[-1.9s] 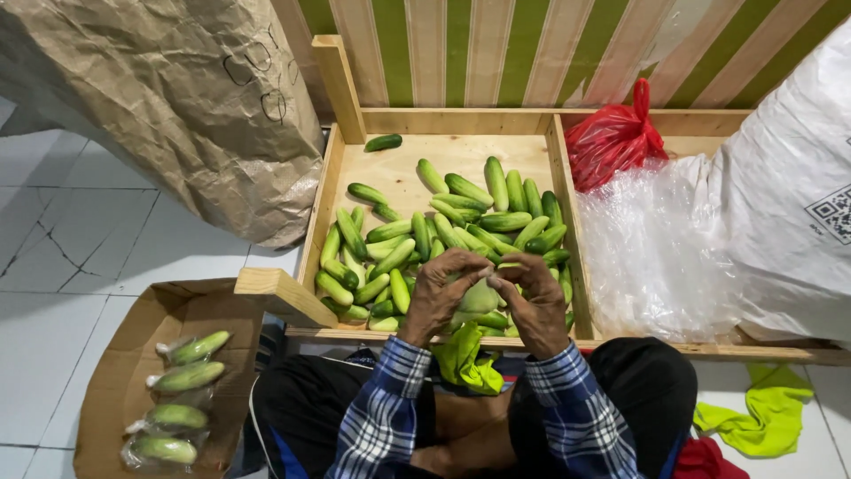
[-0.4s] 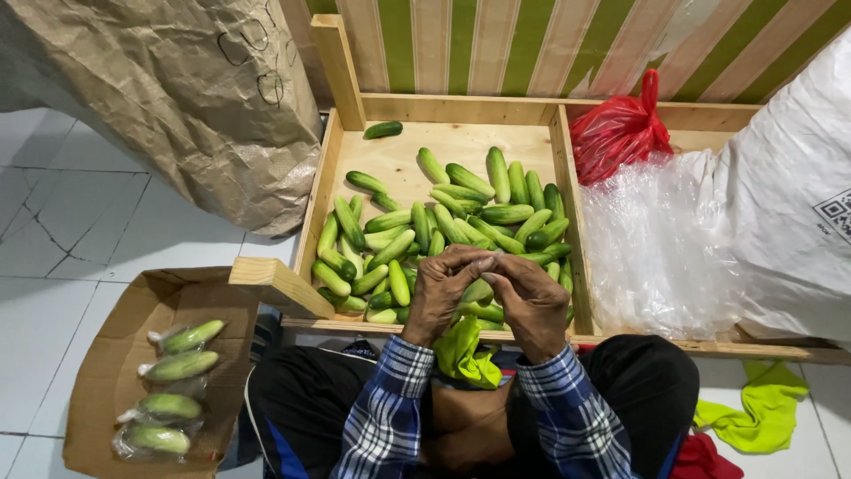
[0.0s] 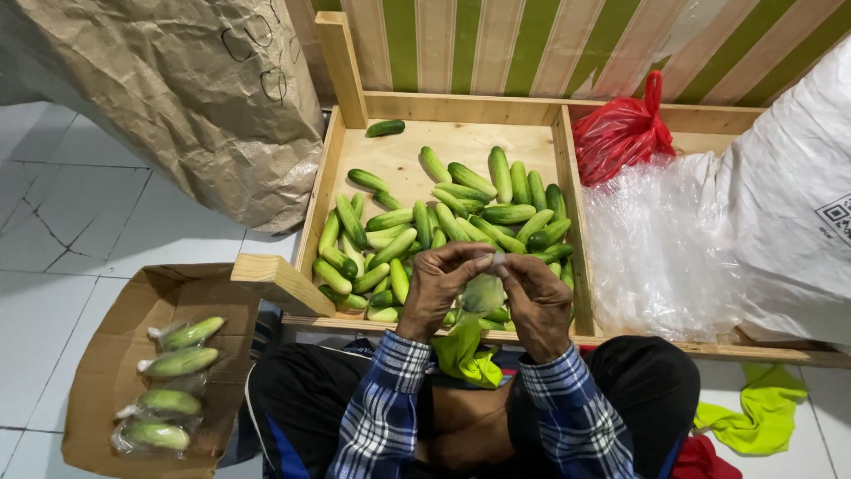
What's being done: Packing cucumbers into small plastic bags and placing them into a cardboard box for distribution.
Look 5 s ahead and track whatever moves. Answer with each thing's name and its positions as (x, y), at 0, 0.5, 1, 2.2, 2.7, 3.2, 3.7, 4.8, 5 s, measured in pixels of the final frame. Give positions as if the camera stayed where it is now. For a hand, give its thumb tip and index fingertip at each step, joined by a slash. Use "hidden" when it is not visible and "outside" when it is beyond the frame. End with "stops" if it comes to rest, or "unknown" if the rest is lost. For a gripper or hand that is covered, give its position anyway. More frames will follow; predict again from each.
cucumber in a clear plastic bag: (483, 291) (475, 298) (475, 295) (456, 315) (480, 325) (481, 328) (463, 280) (480, 265) (469, 298)
left hand: (492, 261)/(494, 244) (499, 266)/(488, 255) (495, 268)/(484, 259) (495, 276)/(494, 273) (474, 266)/(480, 279) (494, 278)/(490, 284) (435, 256)/(447, 258) (465, 284)/(463, 287) (465, 287)/(461, 273)
right hand: (498, 269)/(499, 259) (497, 273)/(501, 262) (495, 278)/(500, 266) (483, 279)/(487, 264) (507, 265)/(506, 232) (499, 283)/(494, 271) (485, 267)/(489, 256) (471, 320)/(472, 312) (471, 303)/(467, 298)

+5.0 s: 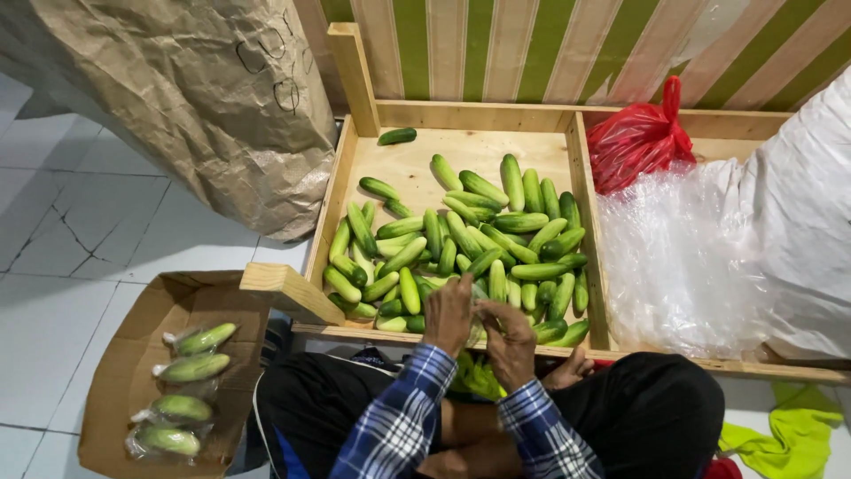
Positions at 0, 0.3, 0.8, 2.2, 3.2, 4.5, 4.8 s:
cucumber in a clear plastic bag: (477, 309) (476, 290) (464, 291) (455, 289) (452, 304) (456, 309) (458, 309)
left hand: (474, 297)/(470, 282) (465, 288)/(469, 276) (453, 277)/(459, 274) (438, 284)/(438, 280) (436, 292)/(447, 283) (440, 295)/(446, 289) (444, 298)/(450, 293)
right hand: (479, 314)/(475, 309) (475, 279)/(472, 277) (476, 292)/(469, 285) (455, 302)/(453, 300) (457, 293)/(452, 283) (450, 299)/(452, 292) (456, 299)/(456, 298)

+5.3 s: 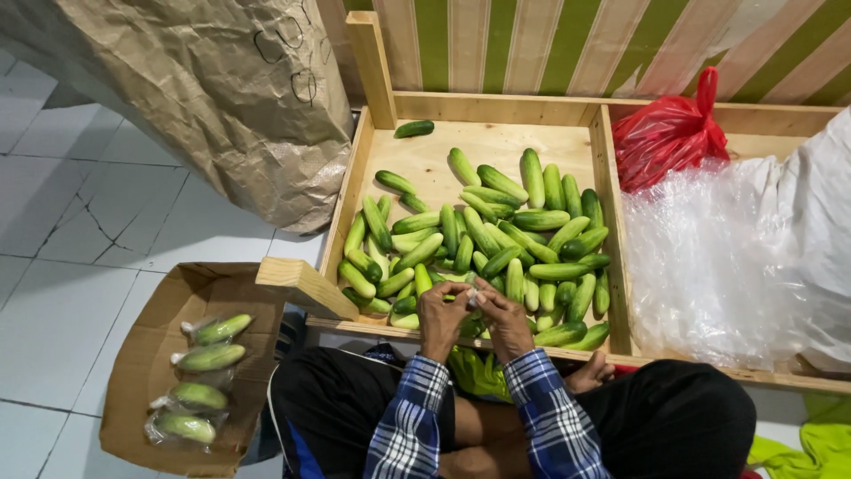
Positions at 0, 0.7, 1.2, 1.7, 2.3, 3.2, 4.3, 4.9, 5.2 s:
cucumber in a clear plastic bag: (472, 311) (479, 310) (469, 299) (446, 304) (360, 346) (241, 312) (227, 298) stops
left hand: (470, 292)/(471, 286) (480, 296)/(476, 288) (451, 295)/(455, 294) (386, 293)/(390, 293) (301, 345)/(303, 344) (212, 324)/(219, 324) (229, 332)/(220, 327) (412, 335)/(414, 316) (475, 333)/(480, 307)
right hand: (472, 295)/(470, 293) (481, 294)/(480, 287) (465, 300)/(481, 280) (470, 303)/(478, 325) (380, 353)/(374, 332) (243, 327)/(246, 307) (240, 346)/(232, 334) (447, 326)/(456, 305) (474, 326)/(472, 315)

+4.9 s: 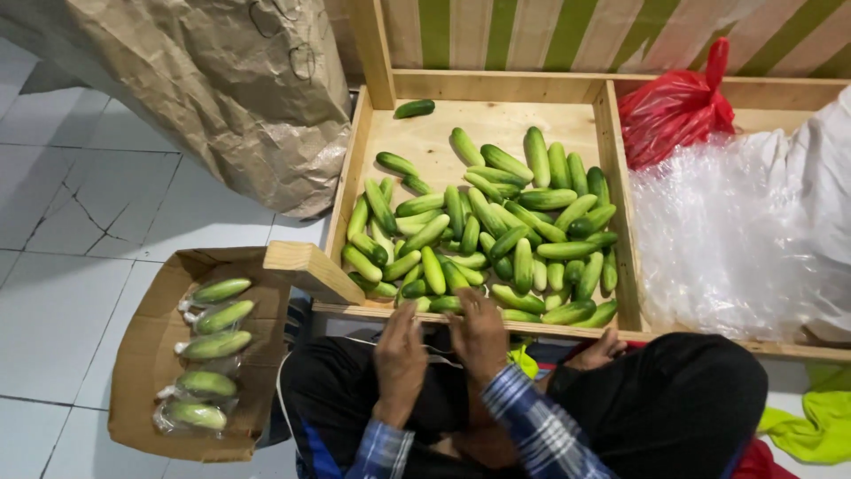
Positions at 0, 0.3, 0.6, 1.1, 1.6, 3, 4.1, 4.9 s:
light green cucumber: (448, 305) (456, 303) (463, 302) (475, 299) (466, 303) (501, 335) (490, 338) (482, 334)
neon yellow wiping cloth: (521, 359) (521, 359) (521, 359) (479, 351) (521, 339) (556, 333) (526, 366) (538, 337)
left hand: (413, 322)/(415, 304) (476, 319)/(480, 292) (475, 313)/(479, 293) (462, 288)/(458, 269) (455, 283)/(460, 276) (486, 304)/(501, 292) (472, 316)/(482, 307) (462, 304)/(478, 295)
right hand: (448, 312)/(457, 291) (474, 312)/(473, 300) (479, 307)/(482, 294) (485, 358)/(481, 350) (532, 364)/(531, 342) (519, 399)/(528, 360) (495, 407)/(493, 389) (520, 380)/(513, 363)

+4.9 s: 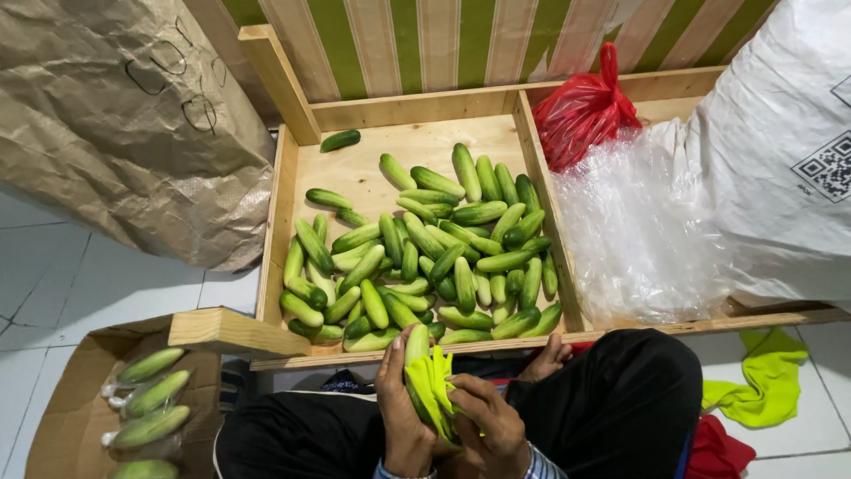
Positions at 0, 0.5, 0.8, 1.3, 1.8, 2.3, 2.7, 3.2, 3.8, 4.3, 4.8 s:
light green cucumber: (419, 370) (415, 363) (417, 360) (465, 330) (563, 253) (567, 243) (549, 235) (555, 237) (544, 243) (490, 268) (435, 277)
neon yellow wiping cloth: (433, 387) (450, 388) (454, 362) (474, 375) stops
small clear plastic bag: hidden hidden hidden hidden hidden (606, 235) (609, 231) (609, 215) (615, 187) (539, 251) (475, 260)
left hand: (397, 340)/(414, 328) (390, 333)/(410, 323) (397, 332)/(425, 329) (467, 309)/(464, 306) (585, 237)/(573, 233) (597, 223)/(571, 228) (576, 218)/(562, 218) (581, 215)/(570, 217) (573, 235)/(559, 232) (518, 249)/(504, 241) (454, 248)/(440, 249)
right hand: (462, 411)/(452, 395) (470, 405)/(459, 391) (473, 386)/(459, 359) (539, 311)/(529, 300) (574, 256)/(586, 248) (593, 247)/(591, 247) (606, 233)/(596, 220) (601, 221)/(604, 225) (629, 204)/(620, 207) (551, 238)/(551, 237) (515, 251)/(526, 232)

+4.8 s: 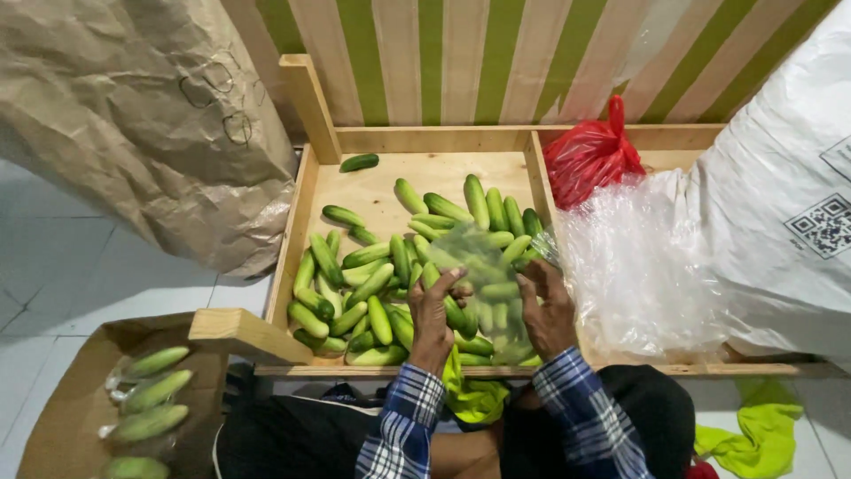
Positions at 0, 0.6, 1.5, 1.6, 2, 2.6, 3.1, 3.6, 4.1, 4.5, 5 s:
light green cucumber: (443, 295) (432, 310) (487, 352) (487, 350) (488, 333) (486, 300) (466, 298) (434, 327) (418, 331) (445, 347) (443, 322)
small clear plastic bag: (481, 282) (452, 277) (461, 290) (452, 295) (460, 286) (441, 291) (451, 317) (438, 320) (425, 324) (450, 334) (452, 316)
left hand: (463, 269)/(449, 269) (442, 286)/(436, 282) (447, 304)/(451, 302) (452, 312)/(457, 309) (441, 317)/(445, 310) (441, 299)/(443, 290) (457, 290)/(465, 280) (428, 289)/(445, 283) (412, 292)/(438, 297) (454, 330)/(447, 321) (443, 307)/(440, 311)
right hand: (520, 276)/(532, 260) (449, 335)/(450, 315) (485, 292)/(467, 305) (471, 295)/(475, 308) (470, 310)/(468, 307) (502, 301)/(506, 271) (463, 308)/(459, 281) (485, 311)/(462, 278) (459, 330)/(460, 334) (469, 326)/(478, 333) (485, 315)/(484, 312)

